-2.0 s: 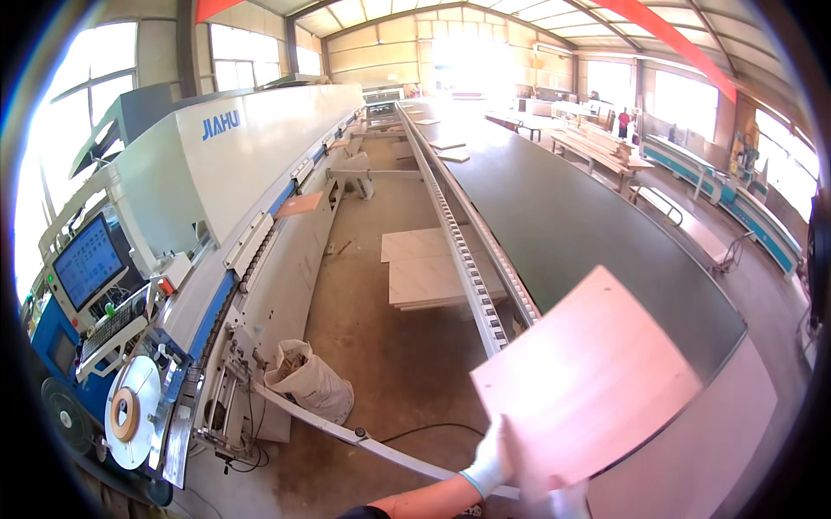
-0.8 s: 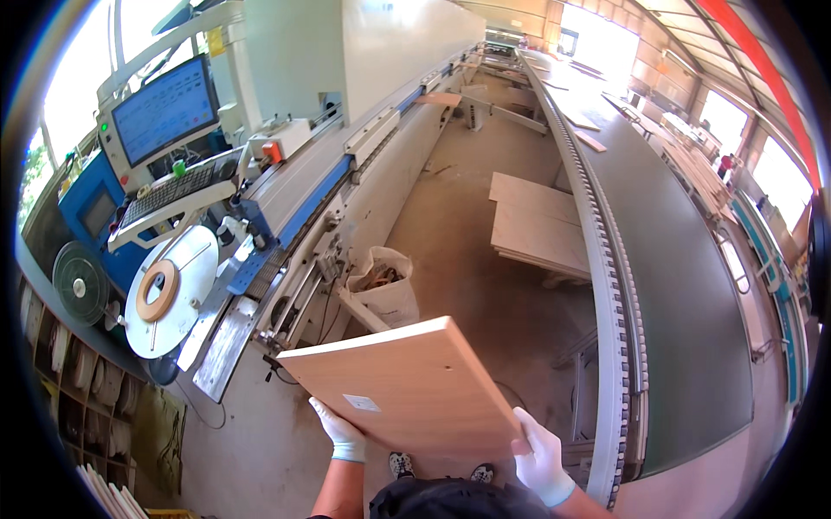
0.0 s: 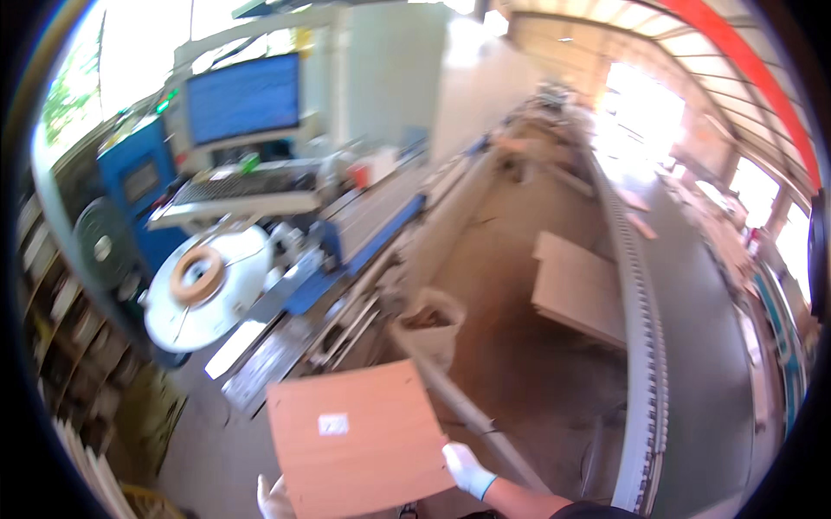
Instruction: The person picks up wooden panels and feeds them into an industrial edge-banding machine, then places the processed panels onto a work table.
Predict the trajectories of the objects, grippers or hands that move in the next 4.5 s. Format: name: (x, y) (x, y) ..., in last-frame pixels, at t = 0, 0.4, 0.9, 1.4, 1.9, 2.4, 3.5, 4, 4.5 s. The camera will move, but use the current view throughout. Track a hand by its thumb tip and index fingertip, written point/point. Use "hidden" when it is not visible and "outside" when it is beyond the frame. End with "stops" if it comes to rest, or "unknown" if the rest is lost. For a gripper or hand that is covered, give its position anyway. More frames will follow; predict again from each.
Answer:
large square wooden panel with corner holes: (357, 439) (297, 420) (230, 354) (322, 333) (362, 294) (728, 263) stops
left hand: (265, 473)/(296, 463) (273, 469)/(293, 452) (246, 401)/(233, 402) (243, 400)/(237, 401) (237, 396)/(236, 389) (234, 395)/(232, 392) (450, 493)/(447, 496) (484, 504)/(478, 494) (482, 515)/(478, 514)
right hand: (445, 439)/(438, 449) (417, 435)/(404, 435) (347, 430)/(341, 429) (385, 376)/(379, 373) (396, 356)/(386, 353) (485, 443)/(480, 438) (619, 488)/(627, 478) stops

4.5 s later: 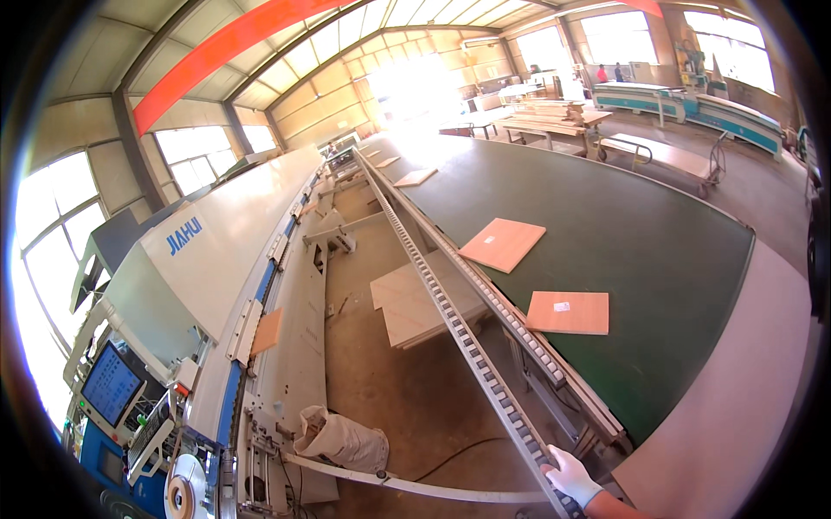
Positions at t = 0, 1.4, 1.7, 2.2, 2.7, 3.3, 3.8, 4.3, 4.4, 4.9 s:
small rectangular wooden panel: (569, 313) (650, 398) (655, 418) (630, 434) (501, 440) (390, 469) (354, 462) (333, 473) (331, 474) (292, 506)
large square wooden panel with corner holes: (503, 244) (503, 244) (503, 244) (503, 244) (503, 244) (649, 394) (672, 394) (686, 443) (687, 439) (536, 392)
left hand: outside outside outside (506, 497)/(513, 493) (481, 468)/(489, 453) (382, 494)/(389, 463) (336, 479)/(346, 462) (315, 482)/(324, 473) (310, 479)/(323, 472) (271, 497)/(286, 499)
right hand: (543, 466)/(553, 444) (689, 410)/(699, 403) (696, 427)/(696, 424) (666, 463)/(660, 459) (620, 445)/(620, 437) (670, 438)/(662, 438) (696, 429)/(689, 422) (712, 465)/(712, 452) (715, 470)/(714, 456) (594, 468)/(593, 452)

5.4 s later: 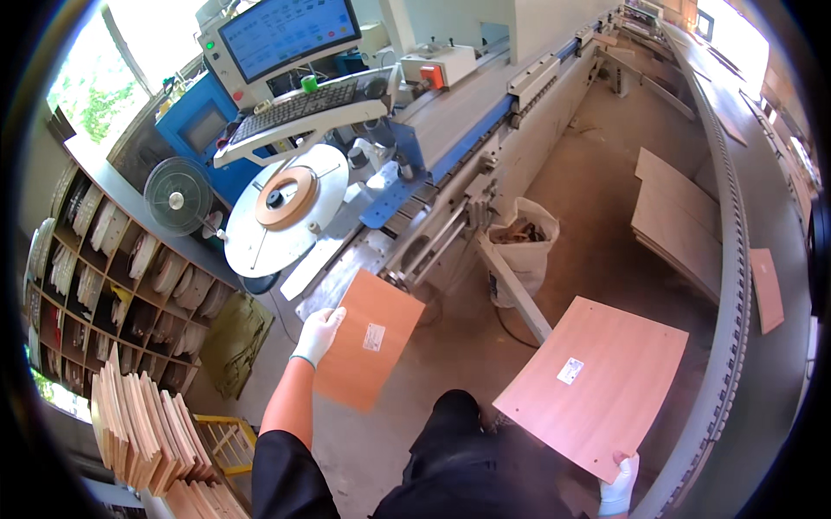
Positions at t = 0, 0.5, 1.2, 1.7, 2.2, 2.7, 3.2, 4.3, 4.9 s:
small rectangular wooden panel: (366, 340) (346, 295) (331, 264) (346, 254) (366, 229) (410, 210) (523, 133) stops
large square wooden panel with corner holes: (593, 383) (575, 327) (531, 302) (551, 295) (556, 305) (563, 302) (611, 314) (649, 414) (501, 392)
left hand: (343, 307)/(340, 319) (345, 281)/(332, 293) (343, 356)/(347, 329) (375, 320)/(372, 294) (370, 317)/(378, 293) (397, 278)/(403, 255) (464, 348)/(480, 342) (579, 354)/(587, 346) (391, 406)/(406, 401)
right hand: (620, 455)/(624, 436) (599, 418)/(605, 399) (558, 389)/(562, 378) (583, 375)/(587, 364) (583, 400)/(585, 385) (564, 422)/(567, 410) (548, 434)/(546, 423) (655, 502)/(659, 488) (548, 431)/(546, 425)

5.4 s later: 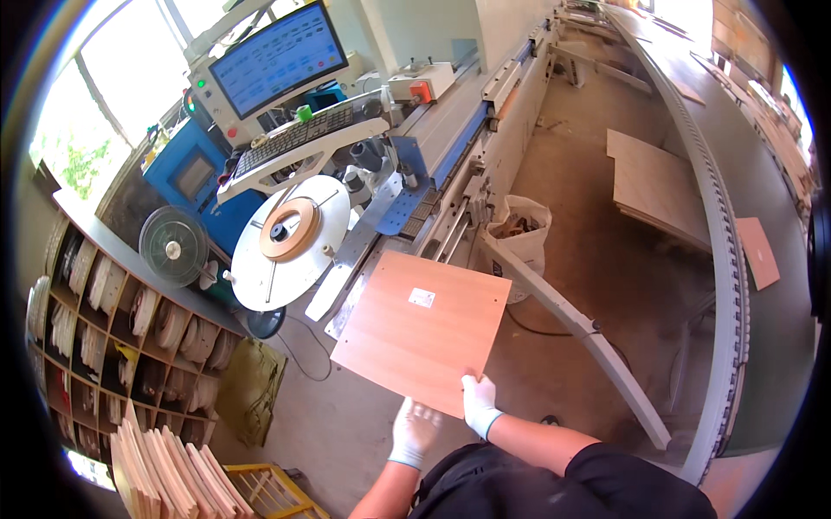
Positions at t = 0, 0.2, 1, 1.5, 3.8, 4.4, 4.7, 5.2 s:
large square wooden panel with corner holes: (422, 330) (408, 323) (430, 277) (431, 271) hidden (536, 112) stops
large grooved wooden panel: (757, 252) (757, 252) (757, 252) (757, 252) hidden hidden hidden (687, 369)
left hand: (406, 393)/(420, 387) (410, 389)/(428, 383) (396, 344)/(415, 344) (396, 337)/(418, 336) (700, 477)/(703, 464) (719, 504)/(708, 506) unknown
right hand: (464, 368)/(463, 371) (443, 374)/(442, 372) (616, 464)/(617, 463) (569, 455)/(568, 448) outside outside unknown

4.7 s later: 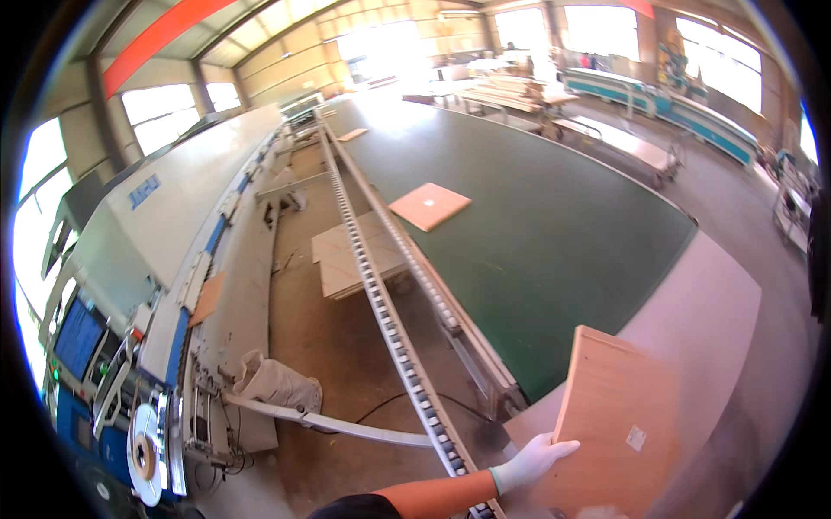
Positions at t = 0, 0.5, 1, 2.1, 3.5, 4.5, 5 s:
wooden panel with drilled holes: hidden hidden hidden hidden (590, 470) (586, 506) (603, 504)
large grooved wooden panel: (617, 426) (229, 424) (149, 467) (146, 372) (227, 223) stops
square wooden panel with white label: (430, 205) (430, 205) (430, 205) (430, 205) (430, 205) (577, 448) (578, 430)
left hand: (575, 445)/(580, 445) (216, 481)/(243, 470) outside (198, 493)/(212, 490) (324, 478)/(330, 479) (539, 436)/(530, 433) (553, 414)/(563, 418)
right hand: (621, 509)/(614, 489) (359, 449)/(359, 435) (252, 451)/(250, 457) (215, 477)/(218, 481) outside outside outside

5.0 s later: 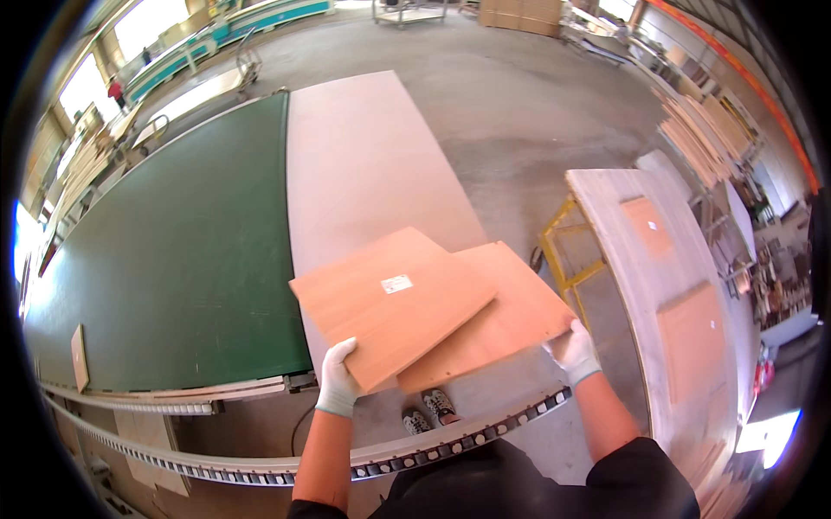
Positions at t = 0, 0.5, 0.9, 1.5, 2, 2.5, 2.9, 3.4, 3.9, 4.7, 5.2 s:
wooden panel with drilled holes: (491, 315) (554, 328) (693, 329) (695, 374) (734, 365) hidden hidden hidden hidden hidden hidden
square wooden panel with white label: (392, 302) (324, 311) (378, 307) (542, 326) (545, 397) hidden hidden hidden hidden hidden hidden
left hand: (352, 338)/(364, 326) (279, 448)/(270, 422) (350, 485)/(330, 455) (551, 435)/(518, 411) outside/(499, 487) unknown
right hand: (569, 312)/(556, 306) (513, 317)/(505, 313) (654, 372)/(653, 356) (661, 432)/(662, 424) (622, 432)/(611, 427) outside outside outside outside outside outside

